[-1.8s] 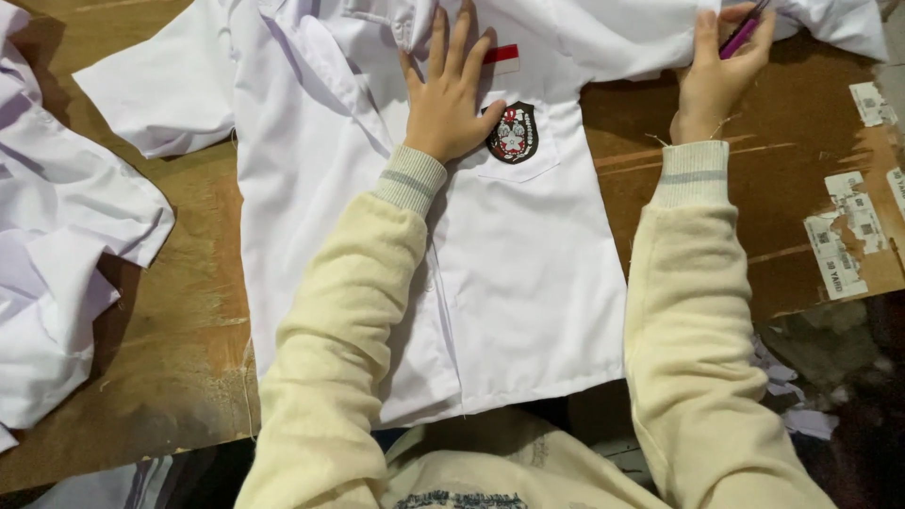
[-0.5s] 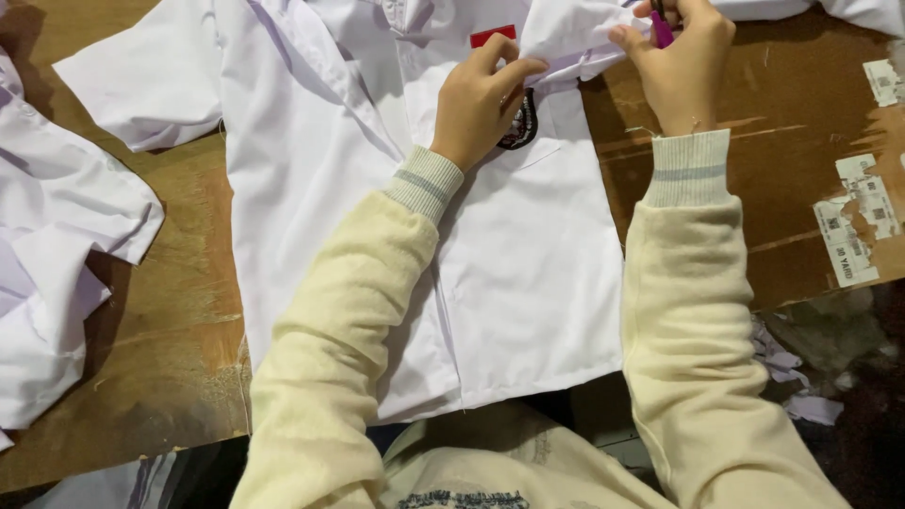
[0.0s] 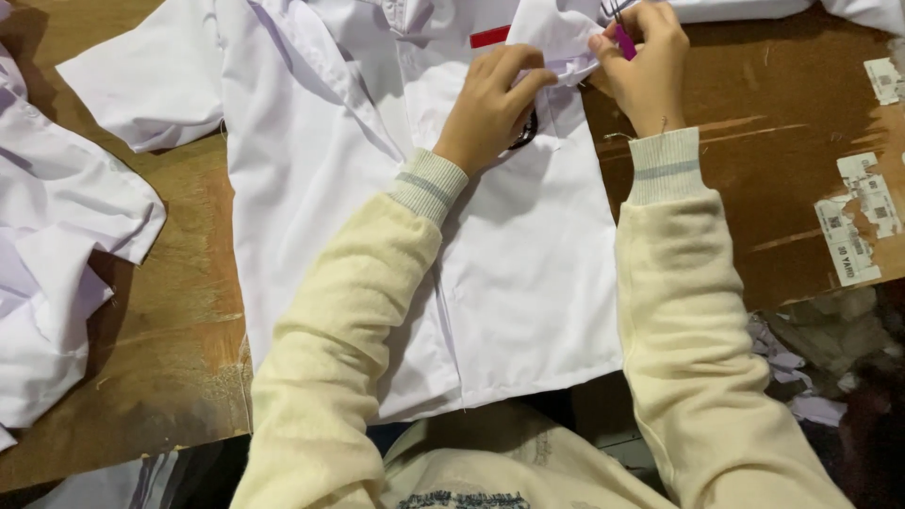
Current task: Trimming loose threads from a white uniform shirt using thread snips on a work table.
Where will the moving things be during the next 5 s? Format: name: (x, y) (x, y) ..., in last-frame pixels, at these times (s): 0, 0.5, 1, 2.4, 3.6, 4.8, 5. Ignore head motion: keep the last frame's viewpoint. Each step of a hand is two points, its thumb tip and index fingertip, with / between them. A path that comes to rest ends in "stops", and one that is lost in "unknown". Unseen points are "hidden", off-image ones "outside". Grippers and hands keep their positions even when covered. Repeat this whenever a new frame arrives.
purple and black thread snips: (622, 34) (593, 48) (592, 62) (572, 91) (589, 87) (571, 90) (572, 89)
left hand: (522, 86)/(549, 76) (540, 98)/(551, 83) (537, 78)/(531, 78) (541, 70)/(534, 73) stops
right hand: (595, 40)/(610, 38) (566, 52)/(577, 54) (564, 66)/(581, 49) (551, 99)/(560, 77) (565, 101)/(576, 72) (550, 98)/(561, 78) (551, 97)/(561, 78)

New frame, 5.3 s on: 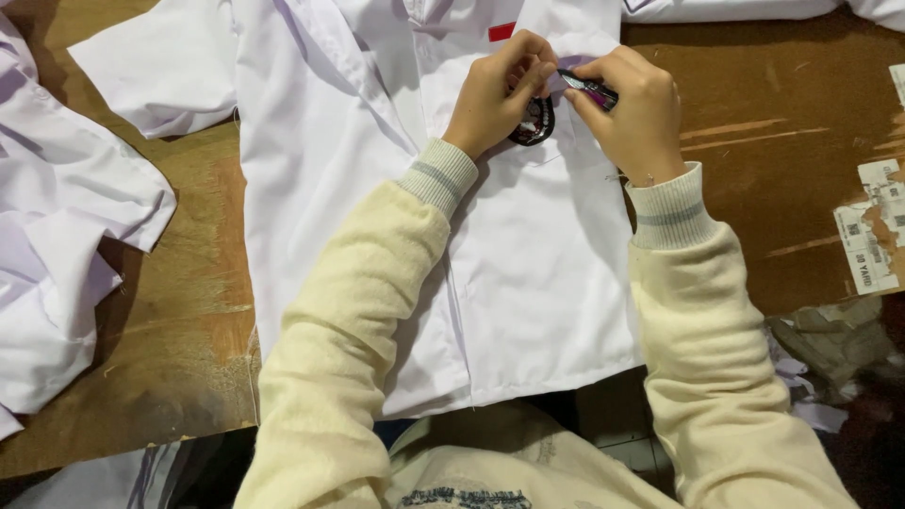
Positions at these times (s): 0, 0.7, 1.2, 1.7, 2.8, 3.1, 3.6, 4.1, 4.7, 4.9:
left hand: (554, 66)/(548, 71) (552, 64)/(548, 69) (552, 64)/(547, 70) (554, 63)/(547, 70) (547, 57)/(543, 58) (541, 61)/(535, 69) (553, 61)/(536, 71) (553, 63)/(551, 58) (570, 70)/(575, 65) (570, 70)/(568, 74)
right hand: (566, 92)/(579, 77) (564, 98)/(577, 78) (567, 94)/(578, 80) (568, 102)/(583, 78) (575, 104)/(590, 80) (585, 104)/(600, 83) (583, 106)/(601, 84) (576, 111)/(595, 89) stops

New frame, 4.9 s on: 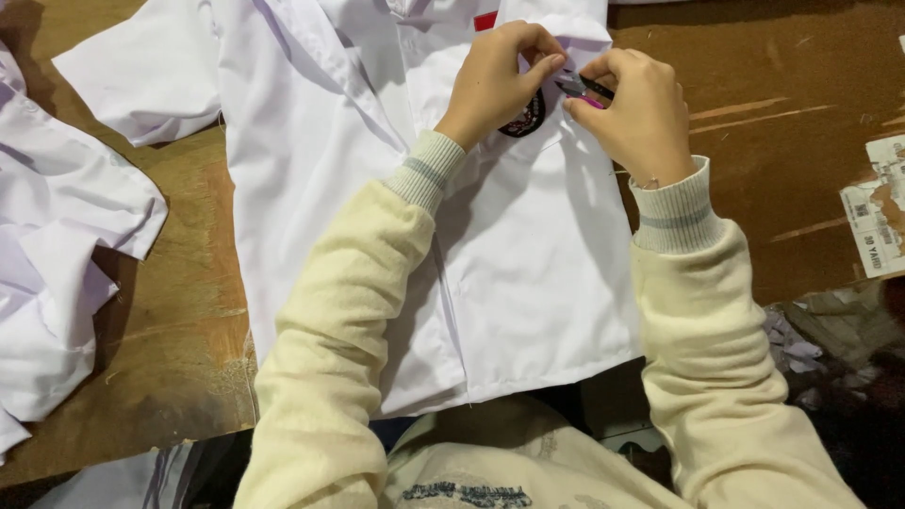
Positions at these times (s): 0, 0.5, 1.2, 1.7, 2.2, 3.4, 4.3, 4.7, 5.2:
purple and black thread snips: (587, 89) (590, 84) (586, 67) (587, 70) (584, 68) (629, 20) (648, 35) (647, 35) (625, 132)
left hand: (560, 59)/(557, 64) (552, 40)/(546, 51) (550, 30)/(541, 38) (549, 30)/(541, 40) (557, 33)/(545, 43) outside/(469, 37) (199, 484)/(198, 482) (177, 450)/(186, 466) (142, 499)/(140, 441)
right hand: (566, 103)/(583, 83) (568, 93)/(585, 71) (563, 71)/(578, 54) (563, 82)/(577, 56) (563, 73)/(576, 55) (615, 17)/outside (623, 18)/(637, 19) (620, 19)/(636, 15) (574, 126)/(587, 135)

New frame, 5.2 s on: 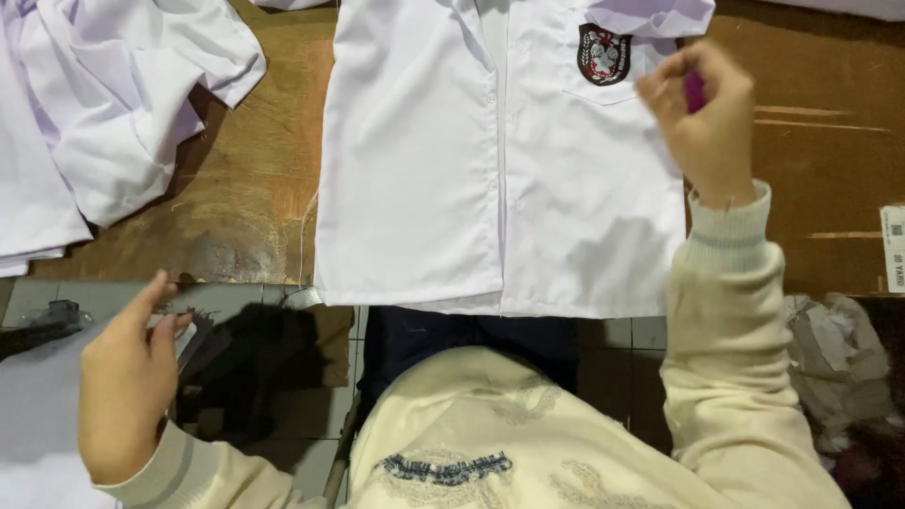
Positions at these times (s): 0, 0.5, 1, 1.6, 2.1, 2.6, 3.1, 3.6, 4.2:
white uniform shirt with badge: (502, 107) (499, 105) (496, 94) (505, 100) (510, 93) (503, 95) (500, 91) stops
purple and black thread snips: (693, 89) (524, 305) (542, 308) (512, 263) (527, 269) (516, 277) (549, 254) (538, 259) (426, 183)
left hand: (159, 326)/(168, 276) (339, 117)/(350, 58) outside (361, 61)/(346, 44) outside outside (324, 201)/(318, 194) (309, 177)/(310, 176) (295, 174)/(320, 166)
right hand: (644, 77)/(656, 86) (499, 324)/(517, 290) (526, 311)/(525, 296) (490, 269)/(515, 262) (509, 267)/(523, 280) (493, 280)/(509, 278) (523, 256)/(528, 248) (516, 267)/(526, 255) (415, 203)/(417, 168)

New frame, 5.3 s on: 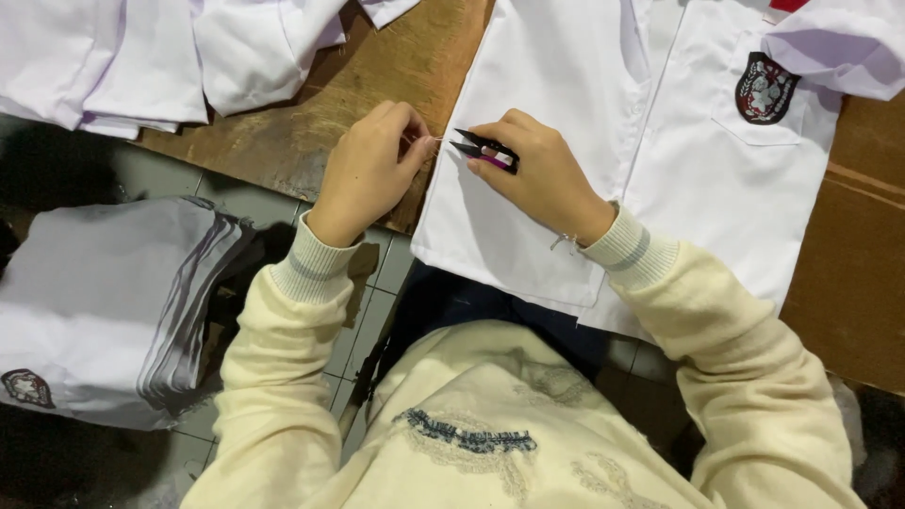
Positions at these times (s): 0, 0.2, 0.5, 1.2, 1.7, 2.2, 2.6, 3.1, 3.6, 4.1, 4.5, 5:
purple and black thread snips: (486, 151) (483, 151) (473, 148) (472, 148) (474, 147) (478, 164) (464, 160) (463, 159) (464, 161) (465, 161) (507, 133) (582, 121)
left hand: (430, 141)/(422, 143) (433, 142)/(426, 143) (433, 142)/(427, 143) (435, 146)/(427, 146) (431, 145)/(423, 147) (432, 146)/(424, 148) (432, 146)/(422, 149) (433, 144)/(423, 148) (429, 143)/(421, 147) (427, 137)/(420, 144) (378, 228)/(380, 235) (323, 226)/(318, 232)
right hand: (473, 161)/(473, 134) (471, 163)/(471, 135) (463, 158)/(459, 135) (461, 157)/(458, 139) (464, 151)/(462, 138) (471, 176)/(468, 152) (461, 174)/(457, 154) (458, 165)/(456, 154) (460, 169)/(459, 154) (461, 168)/(459, 157) (491, 145)/(499, 129) (564, 130)/(573, 113)

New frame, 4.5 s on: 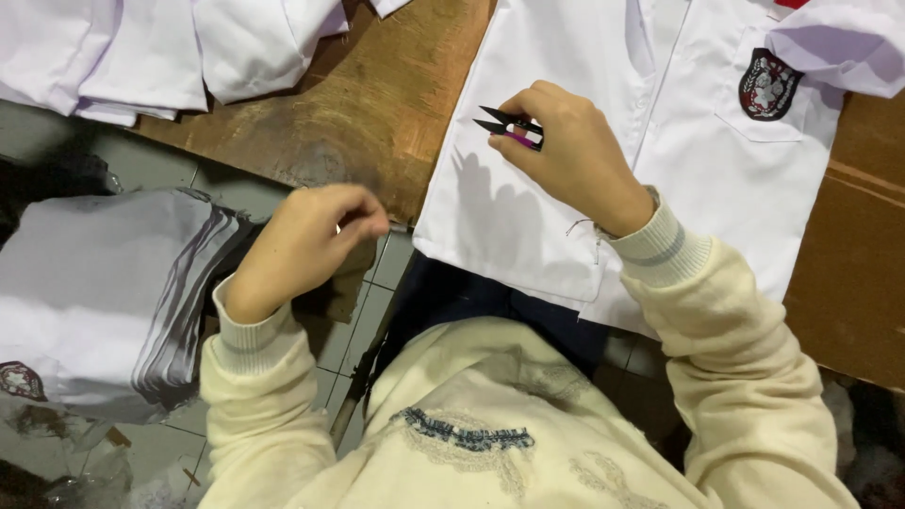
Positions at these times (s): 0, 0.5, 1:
purple and black thread snips: (512, 127) (587, 116) (644, 122)
left hand: (380, 222)/(382, 229) (321, 221)/(316, 227) (349, 225)/(341, 234)
right hand: (496, 140)/(503, 124) (569, 126)/(578, 109) (623, 129)/(633, 116)

